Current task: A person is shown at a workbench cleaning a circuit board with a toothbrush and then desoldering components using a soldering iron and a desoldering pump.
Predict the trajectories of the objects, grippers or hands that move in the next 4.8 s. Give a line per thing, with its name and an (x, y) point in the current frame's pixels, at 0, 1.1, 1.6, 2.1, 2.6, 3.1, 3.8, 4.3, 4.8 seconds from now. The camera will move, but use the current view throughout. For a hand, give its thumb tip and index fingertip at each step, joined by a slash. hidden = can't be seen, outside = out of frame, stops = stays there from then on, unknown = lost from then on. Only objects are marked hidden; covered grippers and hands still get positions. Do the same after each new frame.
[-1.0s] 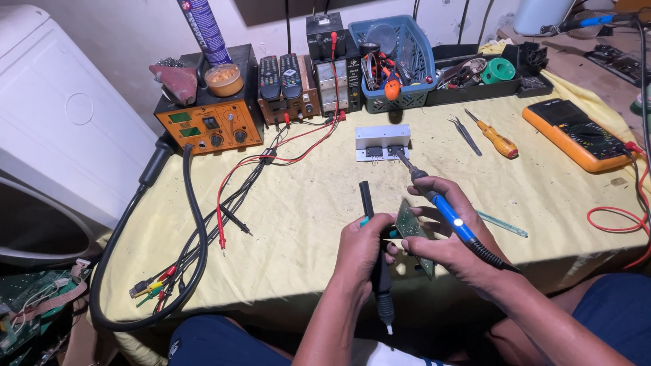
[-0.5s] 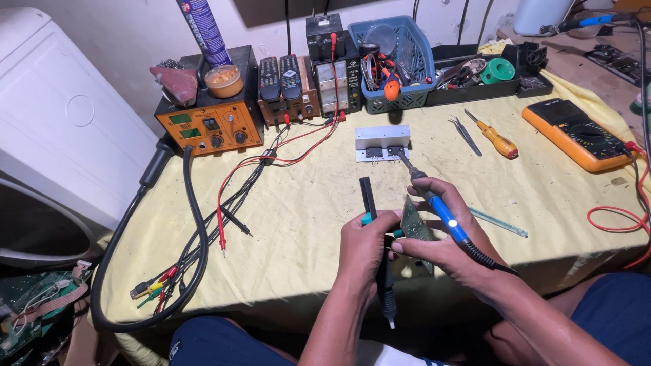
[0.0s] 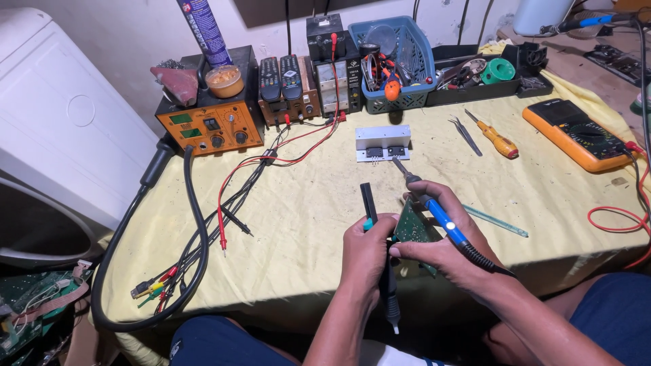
small green circuit board: (412, 230) (408, 226) (406, 225) (412, 223) (427, 209) (421, 209) (418, 216) stops
blue soldering iron: (440, 216) (435, 213) (433, 210) (441, 209) (477, 199) (462, 205) (466, 203) (470, 205) (472, 206)
black desoldering pump: (384, 261) (389, 265) (388, 268) (384, 263) (349, 238) (362, 214) (415, 245) stops
left hand: (401, 220)/(403, 219) (394, 222)/(391, 227) (397, 222)/(403, 222) (387, 210)/(379, 222) (351, 223)/(343, 205) (369, 207)/(369, 206) (410, 193)/(417, 213) stops
right hand: (390, 252)/(412, 182) (391, 248)/(404, 186) (390, 247)/(403, 186) (392, 243)/(409, 183) (422, 232)/(451, 170) (411, 244)/(435, 181) (411, 240)/(440, 175) (418, 236)/(443, 176) (422, 233)/(446, 175)

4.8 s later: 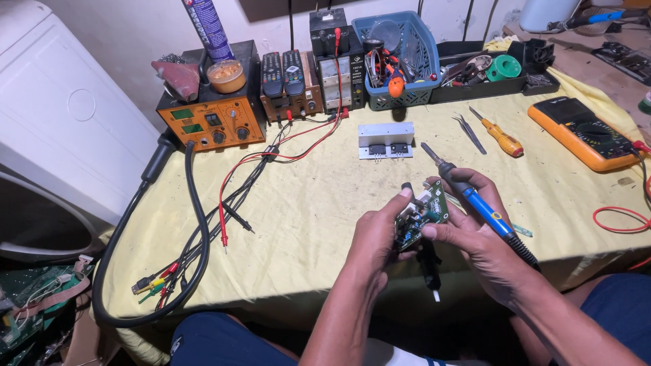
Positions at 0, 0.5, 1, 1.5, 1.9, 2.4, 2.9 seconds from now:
small green circuit board: (422, 216) (428, 208) (423, 206) (391, 222) (376, 227) stops
blue soldering iron: (478, 205) (484, 203) (469, 200) (444, 205) (468, 231) (456, 240) (458, 238)
left hand: (413, 191)/(418, 216) (419, 197)/(388, 207) (414, 198)/(416, 214) (377, 220)/(383, 219) (360, 232)/(363, 230) stops
right hand: (427, 233)/(452, 173) (436, 226)/(458, 171) (412, 235)/(439, 168) (406, 215)/(406, 174) (446, 221)/(429, 212) (432, 229)/(416, 222) (435, 223)/(420, 216)

